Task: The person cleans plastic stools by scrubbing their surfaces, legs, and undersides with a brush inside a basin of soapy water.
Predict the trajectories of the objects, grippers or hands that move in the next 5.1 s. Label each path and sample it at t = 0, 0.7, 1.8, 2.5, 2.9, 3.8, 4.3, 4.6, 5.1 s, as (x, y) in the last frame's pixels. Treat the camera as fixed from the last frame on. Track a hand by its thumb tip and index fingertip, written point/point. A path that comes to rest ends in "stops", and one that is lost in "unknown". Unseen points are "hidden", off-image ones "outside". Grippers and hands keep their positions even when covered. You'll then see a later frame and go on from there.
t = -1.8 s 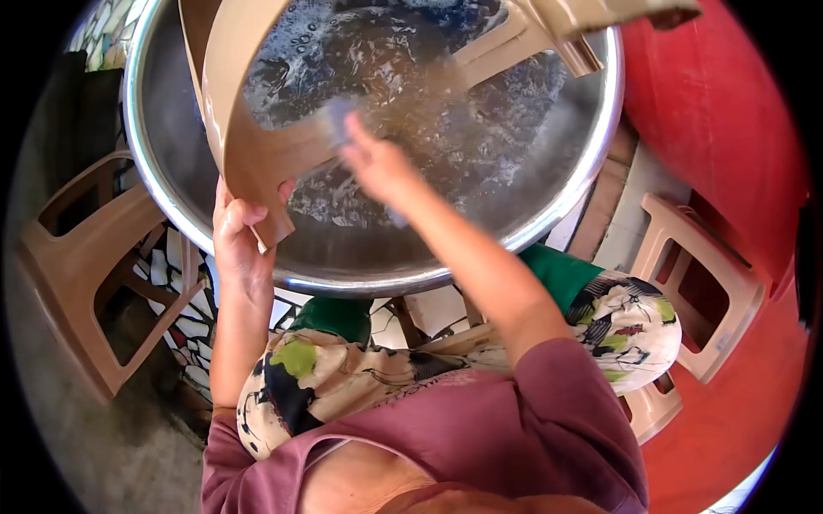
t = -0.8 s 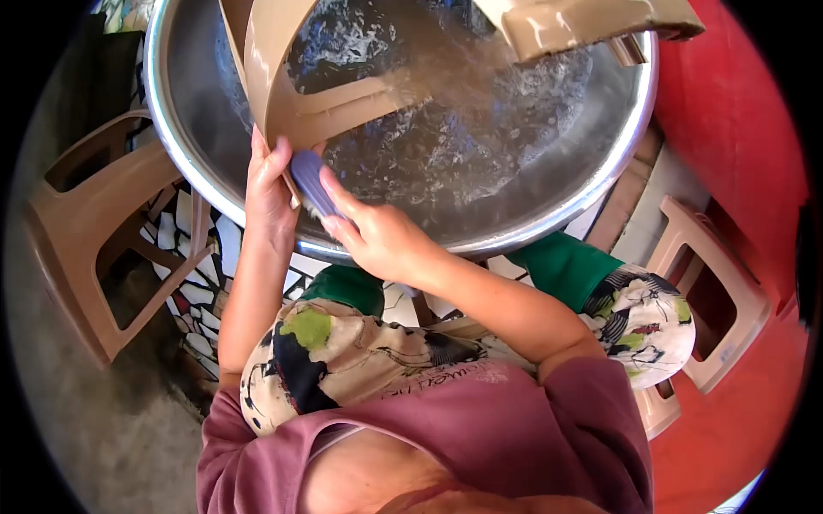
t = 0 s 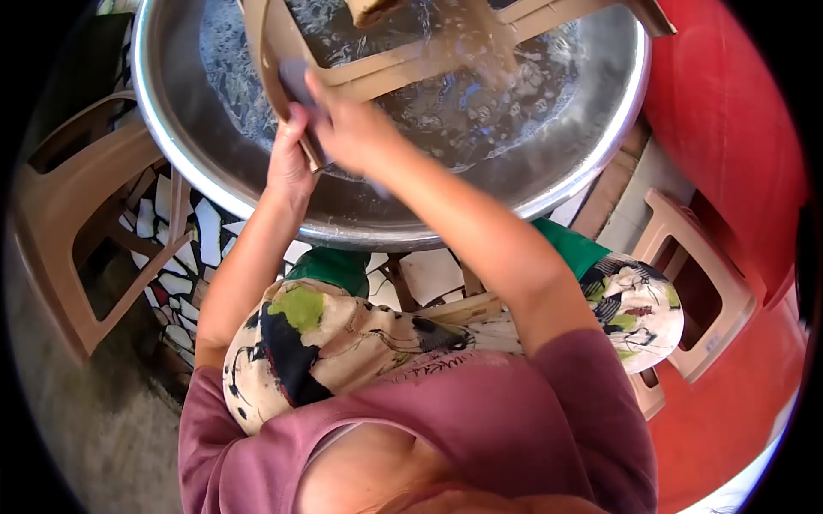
tan plastic stool: (411, 62) (401, 80) (384, 111) (384, 100) (374, 104) (384, 110) (398, 110) (392, 112) (404, 113)
purple scrub brush: (306, 100) (296, 110) (335, 65) (308, 17) (310, 31) (215, 87) (291, 125) (218, 112) (273, 115)
left hand: (286, 103)/(313, 92) (274, 126)/(295, 114) (270, 116)/(334, 110) (268, 113)/(337, 108) (266, 117)/(329, 109) (213, 146)/(286, 114) (222, 142)/(281, 103) (246, 136)/(303, 113) (243, 129)/(288, 108)
right hand: (312, 116)/(315, 80) (306, 107)/(300, 65) (316, 61)/(329, 44) (290, 1)/outside (283, 20)/outside (208, 108)/(226, 56) (263, 133)/(274, 78) (213, 132)/(225, 74) (291, 148)/(280, 93)

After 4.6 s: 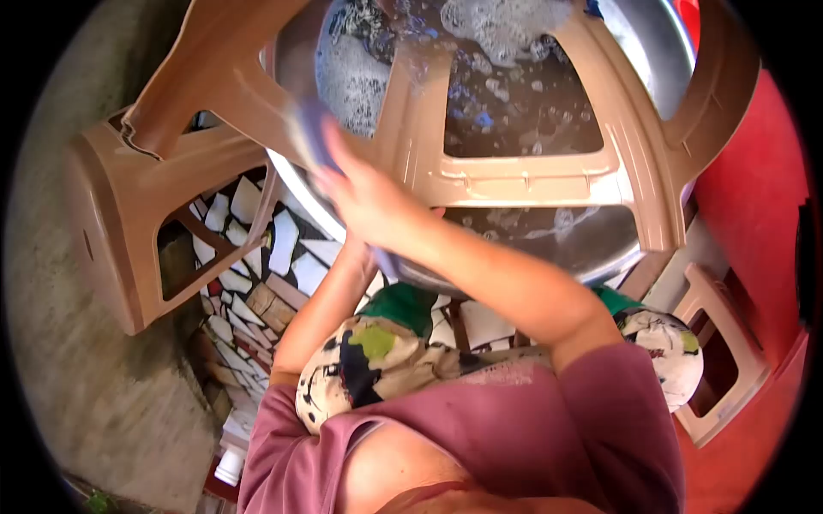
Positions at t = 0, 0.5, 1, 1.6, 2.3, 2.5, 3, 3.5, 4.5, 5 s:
tan plastic stool: (469, 177) (481, 181) (501, 191) (509, 176) (522, 177) (532, 166) (525, 156) (523, 151) (512, 150) (499, 157)
purple scrub brush: (324, 157) (372, 170) (443, 161) (557, 157) (575, 174) (483, 188) (497, 166) (448, 133) (448, 149) (427, 198)
left hand: (341, 178)/(390, 163) (339, 171)/(379, 156) (293, 101)/(338, 86) (390, 155)/(407, 134) (450, 179)/(454, 179) (444, 165)/(467, 168) (422, 158)/(449, 158) (420, 157)/(450, 156) (404, 150)/(443, 150) (391, 172)/(459, 163)
right hand: (320, 175)/(332, 122) (387, 202)/(380, 150) (452, 195)/(451, 150) (552, 175)/(570, 137) (576, 192)/(590, 155) (485, 216)/(496, 176) (493, 192)/(507, 169) (445, 154)/(454, 130) (450, 169)/(463, 142) (423, 218)/(439, 182)

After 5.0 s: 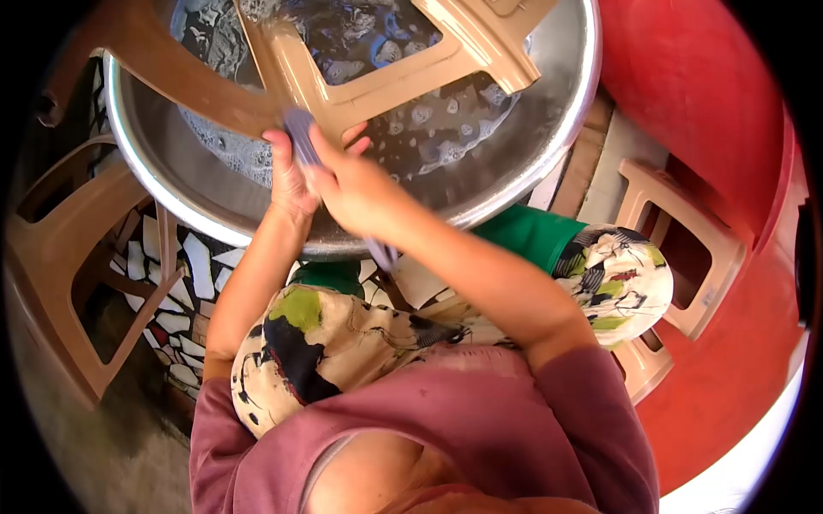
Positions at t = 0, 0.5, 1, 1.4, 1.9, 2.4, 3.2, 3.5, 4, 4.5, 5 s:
tan plastic stool: (379, 87) (385, 100) (396, 81) (395, 88) (331, 113) (426, 73) (366, 100) (394, 68) (373, 86) (360, 40) (350, 137)
purple scrub brush: (311, 152) (318, 136) (306, 87) (301, 75) (301, 59) (315, 65) (414, 82) (367, 92) (500, 64) (600, 12) outside
left hand: (263, 135)/(341, 111) (273, 138)/(338, 125) (287, 128)/(346, 125) (284, 124)/(343, 125) (299, 130)/(358, 140) (294, 124)/(345, 122) (280, 121)/(327, 115) (276, 110)/(332, 106) (299, 108)/(363, 103) (365, 145)/(378, 128) (159, 224)/(194, 174)
right hand: (310, 173)/(322, 133) (318, 141)/(326, 103) (310, 101)/(311, 72) (299, 80)/(306, 58) (284, 54)/(288, 34) (318, 77)/(323, 49) (424, 105)/(432, 89) (376, 125)/(382, 84) (467, 83)/(535, 58) (558, 16)/(643, 19) unknown

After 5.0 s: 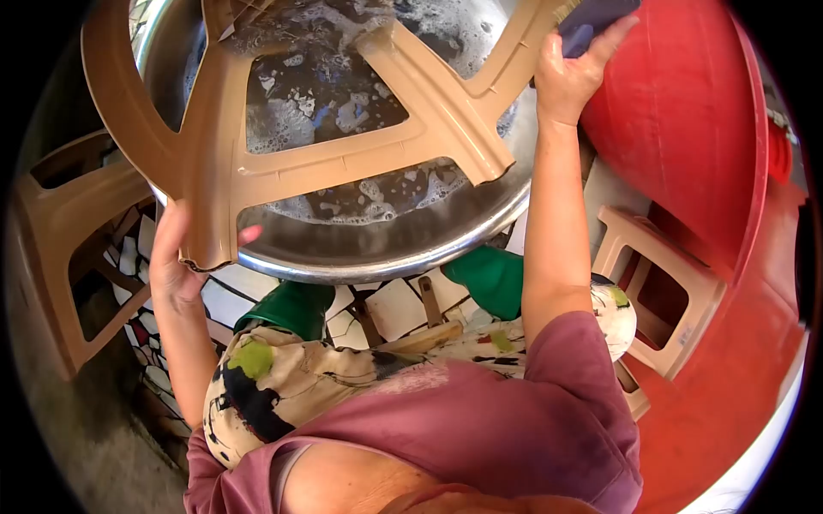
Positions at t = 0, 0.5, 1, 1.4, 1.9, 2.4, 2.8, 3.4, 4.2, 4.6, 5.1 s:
tan plastic stool: (347, 157) (383, 133) (366, 128) (389, 115) (395, 114) (385, 119) (386, 118) (401, 111) (345, 129) (355, 133) (392, 115)
purple scrub brush: (592, 23) (484, 102) (398, 116) (387, 123) (332, 137) (448, 107) (460, 96) (341, 128) (286, 57) (298, 73) (318, 101)
left hand: (179, 202)/(213, 170) (299, 173)/(330, 162) (301, 163)/(325, 143) (297, 163)/(320, 141) (294, 169)/(315, 152) (293, 163)/(312, 139) (290, 165)/(313, 142) (294, 165)/(309, 146) (277, 141)/(315, 144) (290, 143)/(329, 148) (279, 144)/(321, 140)
right hand: (556, 31)/(634, 18) (492, 133)/(495, 85) (389, 141)/(407, 109) (384, 145)/(395, 130) (341, 164)/(352, 148) (420, 127)/(430, 141) (455, 110)/(461, 97) (361, 149)/(361, 128) (293, 73)/(294, 60) (292, 43)/(296, 46) (318, 113)/(317, 96)

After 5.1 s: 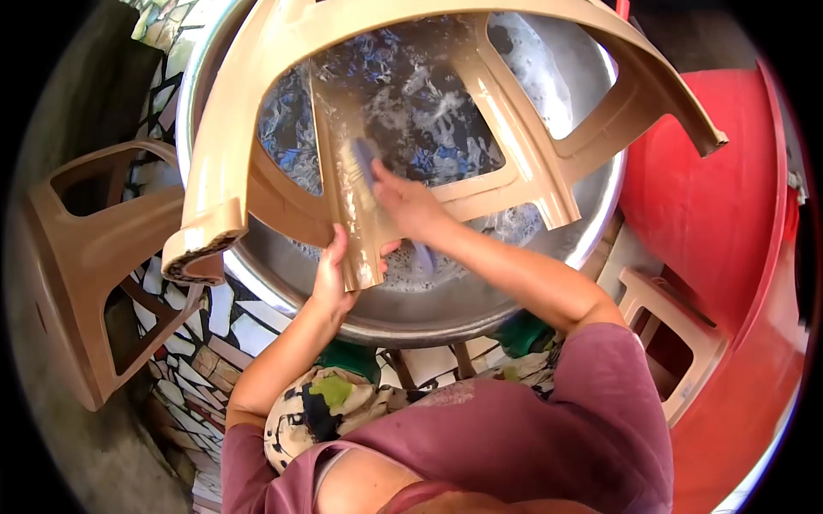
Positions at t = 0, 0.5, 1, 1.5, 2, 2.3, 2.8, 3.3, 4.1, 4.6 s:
tan plastic stool: (444, 202) (445, 200) (414, 215) (425, 214) (423, 210) (425, 211) (420, 214) (421, 216) (436, 208) (407, 215)
purple scrub brush: (373, 180) (358, 191) (357, 247) (370, 273) (365, 210) (355, 226) (347, 258) (343, 250) (350, 169) (435, 220)
left hand: (334, 223)/(372, 216) (346, 221)/(384, 222) (324, 223)/(371, 223) (327, 215)/(365, 209) (324, 218)/(360, 210) (329, 220)/(369, 217) (293, 227)/(362, 208) (323, 224)/(371, 219) (327, 218)/(365, 210) (320, 218)/(351, 210)
right hand: (374, 195)/(370, 171) (362, 189)/(361, 166) (362, 270)/(369, 238) (380, 304)/(381, 273) (371, 241)/(374, 211) (359, 245)/(364, 218) (353, 277)/(358, 243) (349, 273)/(356, 238) (342, 184)/(354, 156) (424, 239)/(435, 220)

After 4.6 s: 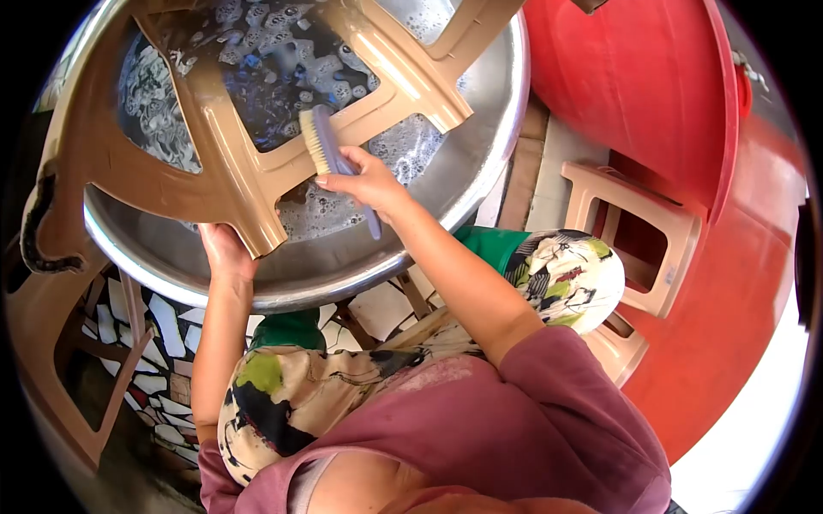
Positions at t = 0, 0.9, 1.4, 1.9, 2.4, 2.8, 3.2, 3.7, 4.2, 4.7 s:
tan plastic stool: (296, 157) (268, 121) (307, 170) (336, 172) (345, 155) (352, 151) (355, 148) (368, 131) (353, 150) (386, 129)
purple scrub brush: (328, 152) (394, 68) (467, 10) (470, 45) (412, 108) (410, 116) (400, 129) (274, 177) (385, 124) (275, 144)
right hand: (319, 176)/(331, 153) (383, 91)/(396, 72) (470, 16)/outside (492, 88)/(486, 48) (417, 135)/(427, 105) (407, 134)/(416, 116) (397, 150)/(403, 130) (285, 206)/(289, 173) (380, 146)/(387, 126) (281, 162)/(287, 135)

